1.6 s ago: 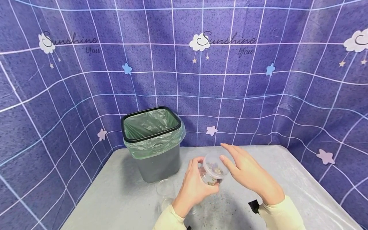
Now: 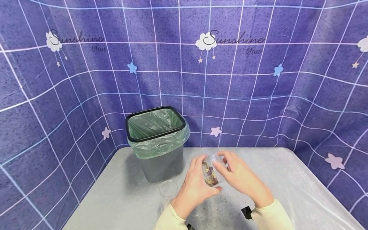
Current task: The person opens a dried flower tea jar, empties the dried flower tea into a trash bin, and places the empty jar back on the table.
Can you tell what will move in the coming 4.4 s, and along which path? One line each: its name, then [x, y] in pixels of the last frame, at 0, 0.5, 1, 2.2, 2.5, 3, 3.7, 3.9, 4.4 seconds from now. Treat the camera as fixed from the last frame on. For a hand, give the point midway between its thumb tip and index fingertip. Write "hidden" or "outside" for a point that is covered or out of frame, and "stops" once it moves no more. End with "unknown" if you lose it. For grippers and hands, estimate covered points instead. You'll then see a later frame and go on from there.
right hand: [211, 159] [210, 161] [209, 161] [206, 163] [207, 163] [207, 162] [208, 165] stops

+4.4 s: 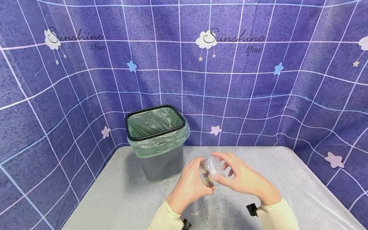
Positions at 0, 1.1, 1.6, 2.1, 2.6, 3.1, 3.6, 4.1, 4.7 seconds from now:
right hand: [209, 167] [212, 172] [212, 173] [209, 163] [211, 159] [210, 163] stops

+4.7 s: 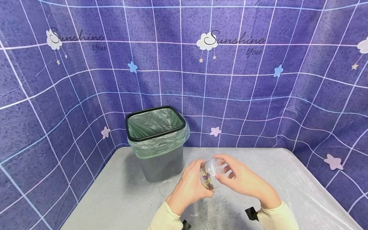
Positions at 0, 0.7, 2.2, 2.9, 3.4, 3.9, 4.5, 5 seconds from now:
right hand: [210, 166] [211, 169] [214, 173] [214, 175] [214, 173] [210, 161] [213, 160] [211, 164]

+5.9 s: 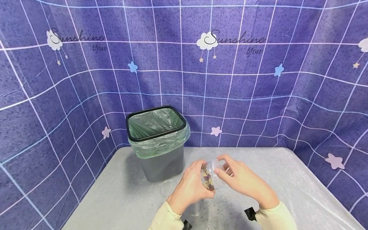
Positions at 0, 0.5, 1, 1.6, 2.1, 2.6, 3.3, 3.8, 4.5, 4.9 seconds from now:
right hand: [211, 166] [210, 167] [211, 168] [213, 171] [214, 172] [214, 173] [214, 173] [215, 174] [217, 173] [218, 173]

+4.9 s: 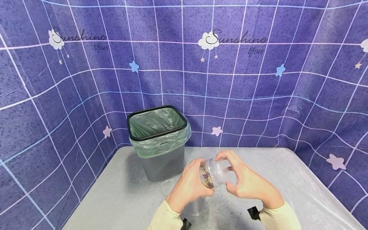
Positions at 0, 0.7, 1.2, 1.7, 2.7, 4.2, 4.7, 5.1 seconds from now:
clear plastic jar of dried flower tea: [210, 173] [209, 171] [206, 167] [205, 165] [202, 162] [199, 160] [195, 158] [193, 156]
translucent round jar lid: [224, 171] [228, 169] [233, 171] [241, 181] [244, 204] [243, 211] [243, 212] [246, 213]
left hand: [205, 177] [204, 174] [201, 171] [200, 168] [198, 165] [194, 163] [191, 161] [189, 159]
right hand: [219, 172] [224, 170] [229, 172] [235, 182] [238, 201] [236, 211] [236, 210] [234, 202]

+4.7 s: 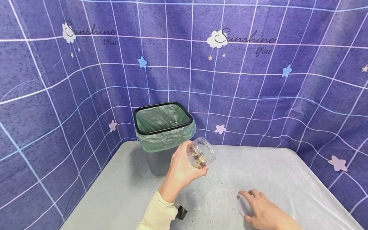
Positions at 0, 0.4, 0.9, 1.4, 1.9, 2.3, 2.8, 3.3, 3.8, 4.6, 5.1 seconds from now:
clear plastic jar of dried flower tea: [201, 153] [198, 152] [189, 147] [179, 141] [166, 134] [154, 128] [145, 122] [143, 119] [142, 119] [142, 113] [144, 107]
left hand: [196, 156] [195, 154] [186, 150] [176, 144] [164, 136] [152, 131] [144, 125] [142, 123] [140, 122] [139, 117] [141, 111]
right hand: [238, 206] [236, 198] [230, 183] [221, 164] [206, 146] [195, 136] [181, 128] [175, 129] stops

